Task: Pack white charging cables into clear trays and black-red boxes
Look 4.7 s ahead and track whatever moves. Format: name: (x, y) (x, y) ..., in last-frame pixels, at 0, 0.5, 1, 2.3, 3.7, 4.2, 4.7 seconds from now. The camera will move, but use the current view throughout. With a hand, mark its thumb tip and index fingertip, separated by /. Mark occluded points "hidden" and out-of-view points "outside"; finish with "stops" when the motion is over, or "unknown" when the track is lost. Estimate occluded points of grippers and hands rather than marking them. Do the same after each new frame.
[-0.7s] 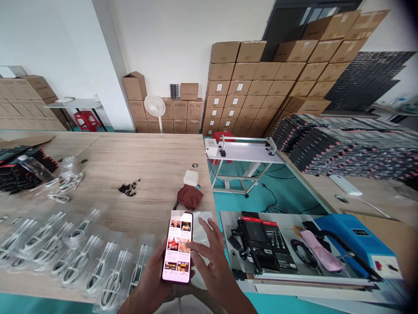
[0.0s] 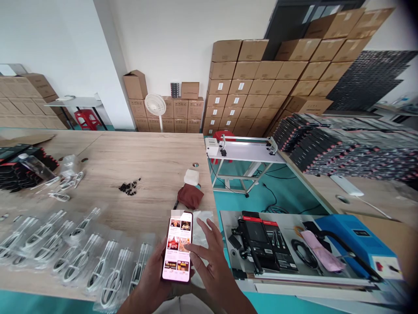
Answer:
right hand: (193, 253)/(185, 246) (193, 254)/(185, 246) (193, 253)/(185, 245) (192, 254)/(193, 228) (190, 269)/(191, 229) (191, 266)/(193, 228) (190, 261)/(194, 228)

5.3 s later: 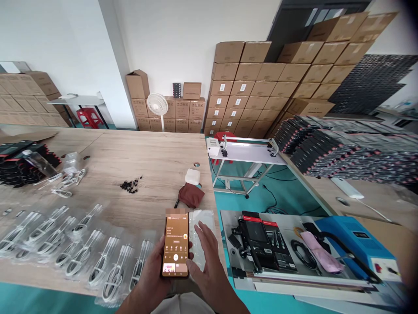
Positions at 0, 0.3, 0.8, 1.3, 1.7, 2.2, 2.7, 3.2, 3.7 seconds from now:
black smartphone: (176, 245) (176, 245) (176, 245) (176, 245) (173, 245) (167, 255) (166, 257) (180, 254) (199, 242)
left hand: (169, 234)/(184, 236) (169, 234)/(184, 236) (169, 234)/(184, 235) (167, 233)/(183, 235) (162, 234)/(179, 234) (151, 246)/(174, 239) (151, 252)/(172, 239) (173, 248)/(188, 246) (173, 246)/(181, 243)
right hand: (191, 255)/(195, 227) (190, 255)/(194, 227) (189, 256)/(193, 229) (190, 256)/(193, 229) (189, 257)/(194, 228) (189, 257)/(193, 230) (189, 257)/(192, 231) (189, 256)/(181, 263) (199, 245)/(200, 253)

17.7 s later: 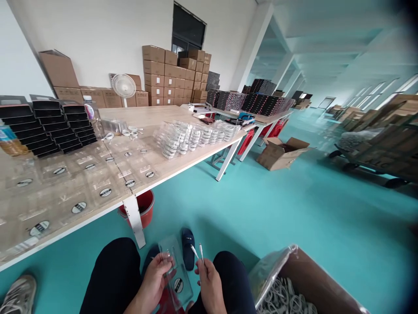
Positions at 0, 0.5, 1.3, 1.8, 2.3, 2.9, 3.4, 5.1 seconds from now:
coiled white charging cable: (203, 270) (179, 287) (171, 279) (170, 279) (170, 283) (169, 275) (170, 271) (172, 291)
clear plastic tray: (175, 272) (174, 272) (168, 273) (166, 267) (167, 277) (165, 271) (167, 266) (170, 281)
left hand: (173, 260)/(168, 256) (175, 261)/(174, 258) (168, 256)/(166, 264) (168, 251)/(164, 256) (171, 261)/(171, 259) (164, 247)/(161, 250) (161, 242)/(159, 243) (173, 252)/(171, 253)
right hand: (196, 257)/(195, 268) (174, 264)/(174, 282) (173, 277)/(169, 282) (175, 269)/(170, 276) (176, 276)/(177, 283) (181, 288)/(175, 276) (179, 281)/(178, 271) (170, 305)/(166, 276)

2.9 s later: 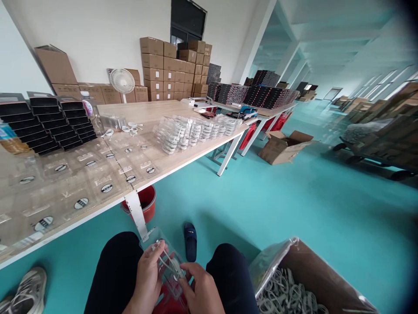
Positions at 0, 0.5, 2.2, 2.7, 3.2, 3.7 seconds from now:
coiled white charging cable: (171, 267) (172, 263) (174, 282) (174, 281) (175, 306) outside
clear plastic tray: (167, 263) (169, 258) (172, 272) (175, 271) (177, 294) outside
left hand: (165, 240)/(163, 243) (163, 236)/(161, 237) (174, 245)/(173, 246) (176, 250)/(174, 243) (185, 283)/(185, 277) (193, 304)/(191, 274)
right hand: (183, 279)/(178, 268) (181, 273)/(180, 263) (172, 295)/(169, 267) (178, 310)/(170, 265) (193, 271)/(185, 270) (200, 298)/(200, 310)

